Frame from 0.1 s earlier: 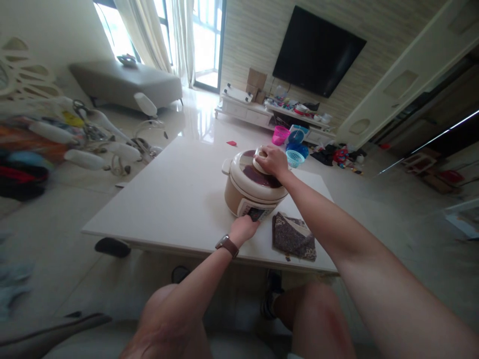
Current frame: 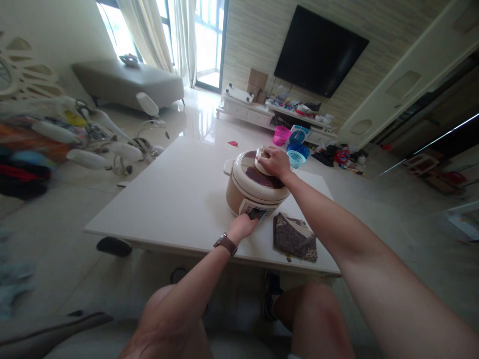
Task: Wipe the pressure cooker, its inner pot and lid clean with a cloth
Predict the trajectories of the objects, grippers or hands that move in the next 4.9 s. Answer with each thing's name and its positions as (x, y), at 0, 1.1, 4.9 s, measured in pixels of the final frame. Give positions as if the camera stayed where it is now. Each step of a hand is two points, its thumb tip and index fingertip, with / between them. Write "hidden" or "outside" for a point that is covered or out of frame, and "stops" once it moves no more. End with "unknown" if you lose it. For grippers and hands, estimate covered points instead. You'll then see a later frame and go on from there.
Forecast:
beige pressure cooker body: (254, 198) (253, 197) (212, 179)
left hand: (258, 219)/(249, 222) (262, 215)/(253, 219) (227, 174)/(224, 169)

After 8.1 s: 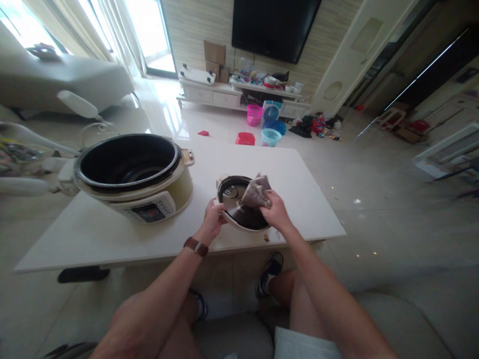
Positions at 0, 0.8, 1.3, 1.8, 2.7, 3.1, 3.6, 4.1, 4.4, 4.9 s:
round pressure cooker lid: (242, 205) (254, 207) (254, 205) (256, 207) (252, 202) stops
left hand: (227, 209)/(222, 200) (234, 205)/(232, 196) (235, 203)/(232, 197) (239, 198)/(234, 193) (231, 195)/(228, 196) (229, 195)/(227, 196) (230, 196)/(228, 196) (230, 196)/(228, 196) (231, 196)/(229, 195) (233, 195)/(231, 193)
right hand: (262, 206)/(258, 199) (245, 206)/(240, 199) (254, 213)/(248, 200) (255, 212)/(246, 198) (252, 210)/(242, 198) (244, 212)/(243, 195) (253, 213)/(244, 194) (248, 211)/(248, 203) (254, 212)/(247, 196) (253, 210)/(248, 198)

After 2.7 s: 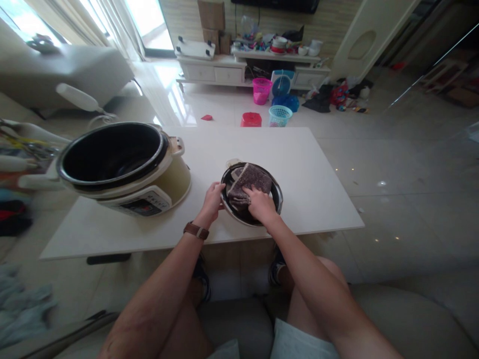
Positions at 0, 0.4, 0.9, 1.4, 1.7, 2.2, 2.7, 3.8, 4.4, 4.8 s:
right hand: (253, 201)/(242, 188) (243, 205)/(242, 185) (254, 204)/(243, 184) (248, 203)/(248, 194) (254, 203)/(248, 186) (253, 201)/(248, 188) (246, 200)/(246, 200) (251, 204)/(241, 189) (260, 199)/(248, 186) (254, 192)/(251, 190)

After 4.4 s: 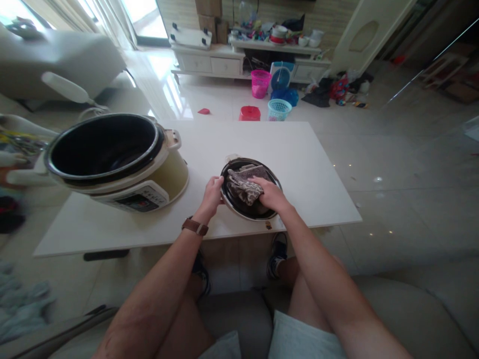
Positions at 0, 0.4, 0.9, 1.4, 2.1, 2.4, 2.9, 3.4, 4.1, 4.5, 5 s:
brown patterned cloth: (246, 184) (252, 184) (253, 173) (247, 181) stops
right hand: (259, 194)/(247, 181) (253, 188)/(250, 185) (257, 181)/(256, 177) (248, 194)/(243, 182) (248, 197)/(242, 183) stops

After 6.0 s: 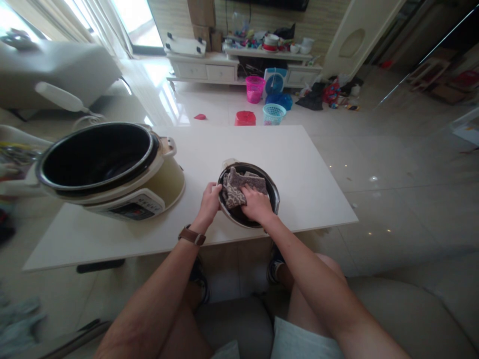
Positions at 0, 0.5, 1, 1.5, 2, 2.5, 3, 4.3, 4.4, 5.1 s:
right hand: (243, 203)/(239, 188) (243, 204)/(239, 188) (243, 204)/(239, 188) (243, 204)/(239, 188) (243, 204)/(239, 188) (243, 204)/(239, 188) (243, 204)/(239, 188) (252, 206)/(239, 200) (253, 202)/(241, 191) (255, 195)/(248, 181)

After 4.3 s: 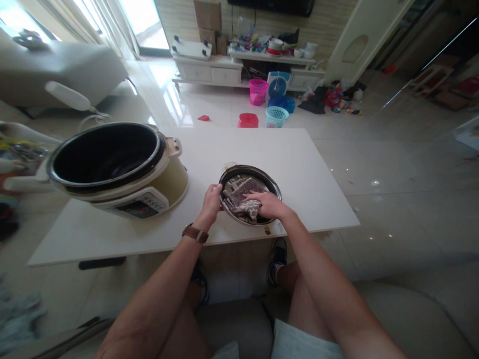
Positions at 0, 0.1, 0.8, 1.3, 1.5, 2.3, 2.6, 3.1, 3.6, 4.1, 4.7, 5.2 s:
brown patterned cloth: (246, 196) (246, 192) (252, 183) (250, 186) (249, 185) (250, 186) (249, 185) (253, 185) (253, 185) (250, 179) (246, 195) (263, 179)
right hand: (254, 207)/(242, 201) (256, 203)/(244, 192) (258, 196)/(250, 182) (255, 200)/(247, 186) (255, 201)/(246, 186) (253, 202)/(246, 186) (252, 202)/(246, 188) (256, 184)/(254, 184) (256, 186)/(254, 185) (250, 191)/(246, 180) (255, 200)/(248, 198) (271, 170)/(264, 171)

